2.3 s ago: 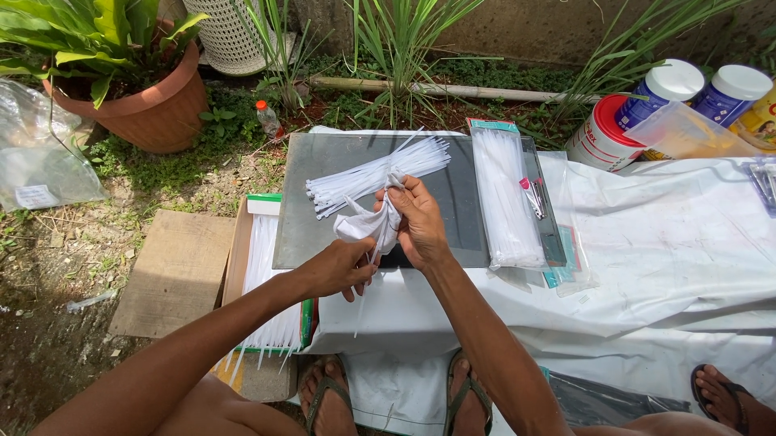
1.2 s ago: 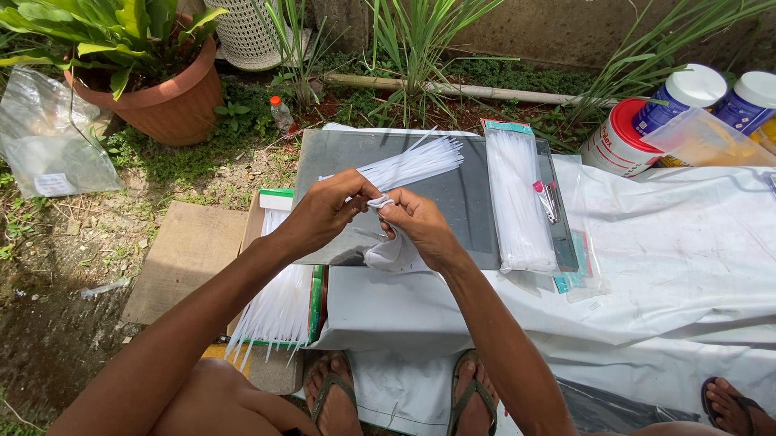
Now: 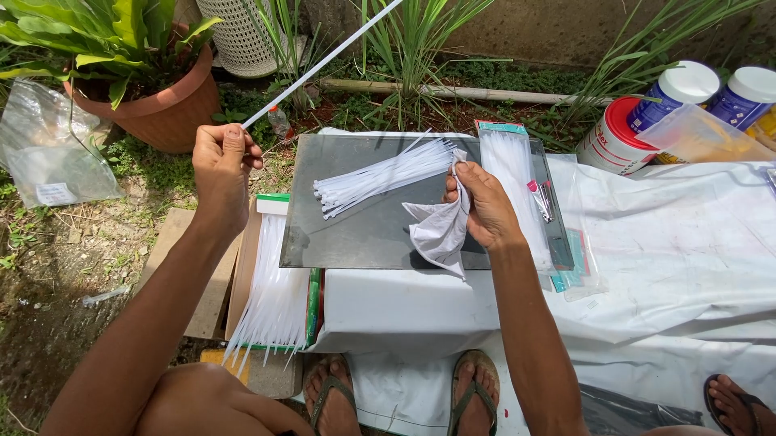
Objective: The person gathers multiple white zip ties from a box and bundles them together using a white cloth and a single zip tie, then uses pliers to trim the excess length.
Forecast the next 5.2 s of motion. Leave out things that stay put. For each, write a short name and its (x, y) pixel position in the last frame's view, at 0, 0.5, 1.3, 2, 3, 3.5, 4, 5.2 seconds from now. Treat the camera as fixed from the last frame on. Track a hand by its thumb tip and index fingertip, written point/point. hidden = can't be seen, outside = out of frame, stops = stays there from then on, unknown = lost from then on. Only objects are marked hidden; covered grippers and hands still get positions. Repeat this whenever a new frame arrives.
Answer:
white cloth: (441, 226) (387, 202) (375, 210) (415, 184) (389, 185) (413, 182) (507, 158) (399, 238)
white zip tie: (325, 61) (397, 128) (414, 165) (450, 162) (435, 167) (443, 162) (397, 183) (387, 180)
left hand: (232, 124)/(238, 132) (388, 199)/(383, 204) (365, 203)/(361, 203) (358, 204)/(352, 206) (380, 194)/(370, 193) (371, 207)/(365, 208) (337, 202)/(331, 202) (334, 207)/(328, 198)
right hand: (457, 166)/(451, 170) (419, 173)/(411, 170) (377, 207)/(369, 198) (438, 165)/(435, 155) (395, 183)/(388, 175) (432, 167)/(430, 159) (536, 142)/(533, 139) (377, 242)/(382, 240)

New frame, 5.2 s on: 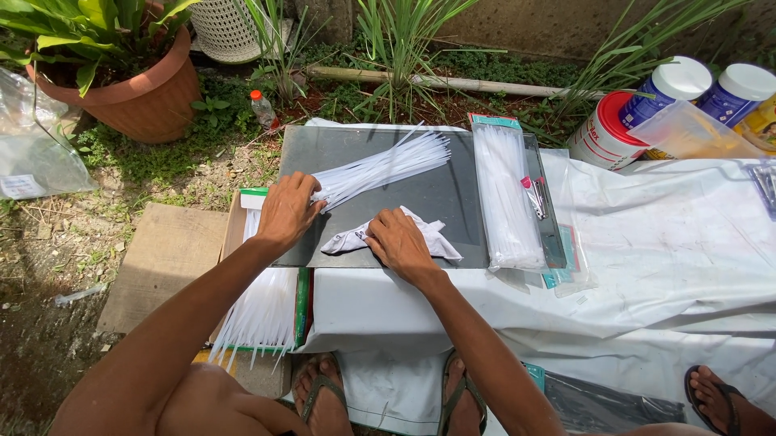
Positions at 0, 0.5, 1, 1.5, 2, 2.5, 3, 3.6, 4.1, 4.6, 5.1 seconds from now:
white cloth: (390, 236) (390, 236) (390, 236) (390, 236) (390, 224) (385, 199) (388, 194) (381, 218) (381, 226) (384, 231) (423, 222)
white zip tie: hidden hidden hidden (241, 287) (260, 250) (359, 254) (385, 261) (402, 234) (406, 241) (404, 239) (390, 197)
left hand: (323, 203)/(316, 194) (258, 278)/(247, 272) (252, 260)/(248, 261) (248, 255)/(245, 257) (265, 233)/(261, 235) (373, 231)/(371, 234) (392, 245)/(389, 251) (368, 194)/(367, 189) (361, 209)/(369, 193) (362, 213)/(363, 207) (311, 179)/(309, 182)
right hand: (367, 240)/(373, 238) (369, 242)/(373, 241) (368, 242)/(370, 236) (367, 240)/(365, 228) (384, 218)/(380, 212) (402, 186)/(391, 177) (399, 181)/(386, 181) (386, 196)/(380, 210) (378, 201)/(377, 222) (376, 210)/(378, 226) (420, 197)/(422, 210)

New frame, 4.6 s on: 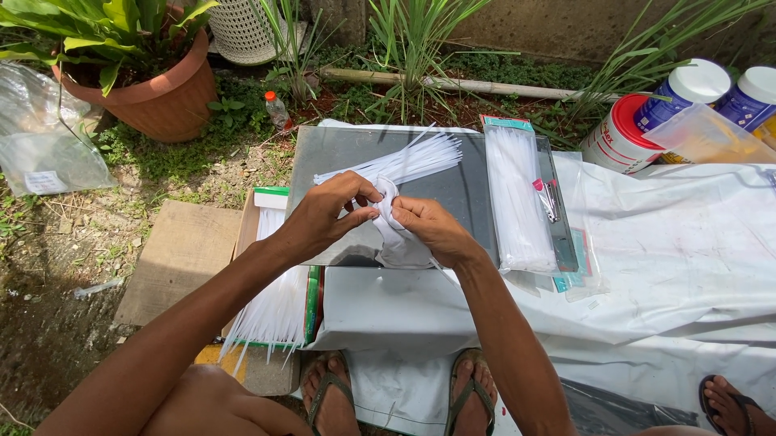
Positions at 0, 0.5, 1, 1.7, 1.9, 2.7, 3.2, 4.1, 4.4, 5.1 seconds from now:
white cloth: (395, 230) (434, 222) (528, 181) (408, 202) (428, 191) (445, 185) (390, 214) (477, 164) (563, 154) (421, 240)
white zip tie: (415, 239) (402, 196) (333, 55) (485, 105) (464, 146) (391, 123) (420, 106) (428, 188) (382, 181) (394, 177)
left hand: (374, 211)/(376, 205) (325, 178)/(323, 180) (239, 131)/(245, 137) (392, 198)/(390, 206) (394, 201)/(391, 207) (361, 187)/(356, 192) (386, 207)/(382, 209) (364, 226)/(359, 225) (314, 205)/(308, 203) (333, 200)/(328, 195)
right hand: (388, 209)/(390, 225) (431, 197)/(433, 210) (549, 151)/(534, 163) (409, 183)/(402, 180) (444, 164)/(435, 164) (468, 161)/(461, 156) (394, 191)/(388, 193) (499, 145)/(494, 145) (590, 135)/(581, 135) (393, 240)/(398, 238)

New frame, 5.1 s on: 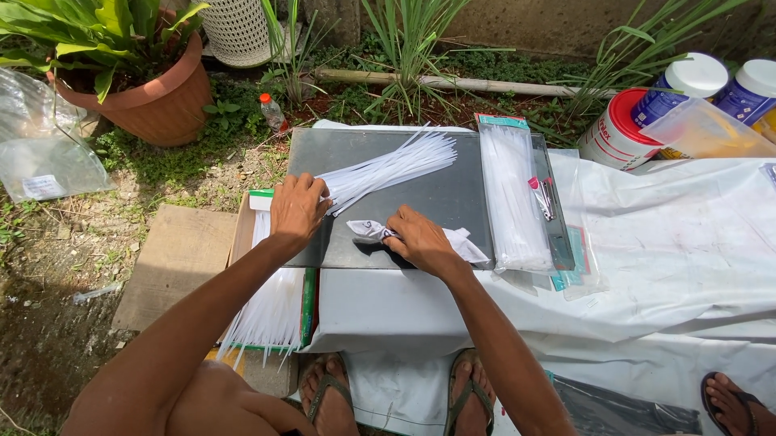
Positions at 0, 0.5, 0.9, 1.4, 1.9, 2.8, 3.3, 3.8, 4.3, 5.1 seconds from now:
white cloth: (415, 240) (404, 234) (404, 234) (404, 234) (415, 224) (407, 223) (398, 223) (426, 200) (388, 199) (374, 213)
white zip tie: hidden hidden hidden hidden hidden (253, 285) (219, 264) (327, 238) (372, 278) (399, 247)
left hand: (327, 201)/(322, 197) (315, 212)/(315, 200) (312, 216)/(303, 200) (319, 207)/(315, 196) (268, 224)/(265, 231) (268, 273)/(264, 273) (228, 265)/(221, 266) (332, 246)/(326, 255) (385, 261)/(385, 257) (349, 191)/(350, 184)
right hand: (387, 241)/(392, 238) (373, 237)/(368, 219) (365, 234)/(356, 225) (360, 231)/(352, 225) (394, 209)/(381, 201) (381, 233)/(376, 214) (392, 225)/(395, 212) (440, 183)/(439, 186) (402, 194)/(400, 193) (380, 201)/(376, 199)

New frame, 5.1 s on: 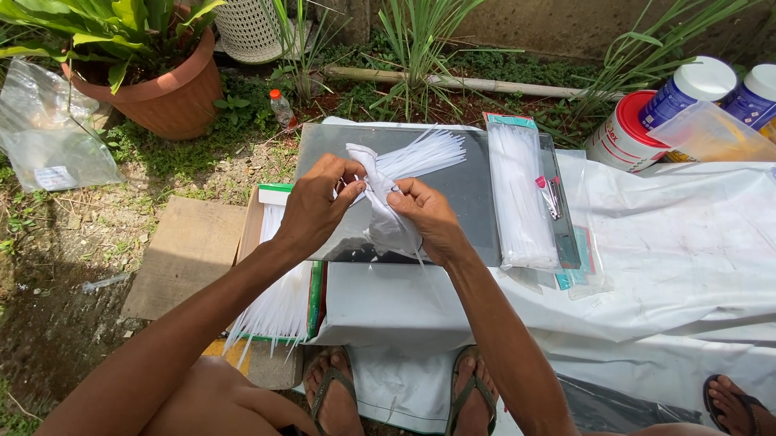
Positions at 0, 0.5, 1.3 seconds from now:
white cloth: (384, 206) (385, 225) (385, 239)
white zip tie: (409, 240) (407, 244) (415, 267)
left hand: (361, 183)/(362, 176) (362, 199)/(367, 199) (364, 215)/(362, 215)
right hand: (392, 194)/(386, 192) (381, 208)/(383, 214) (375, 216)/(377, 226)

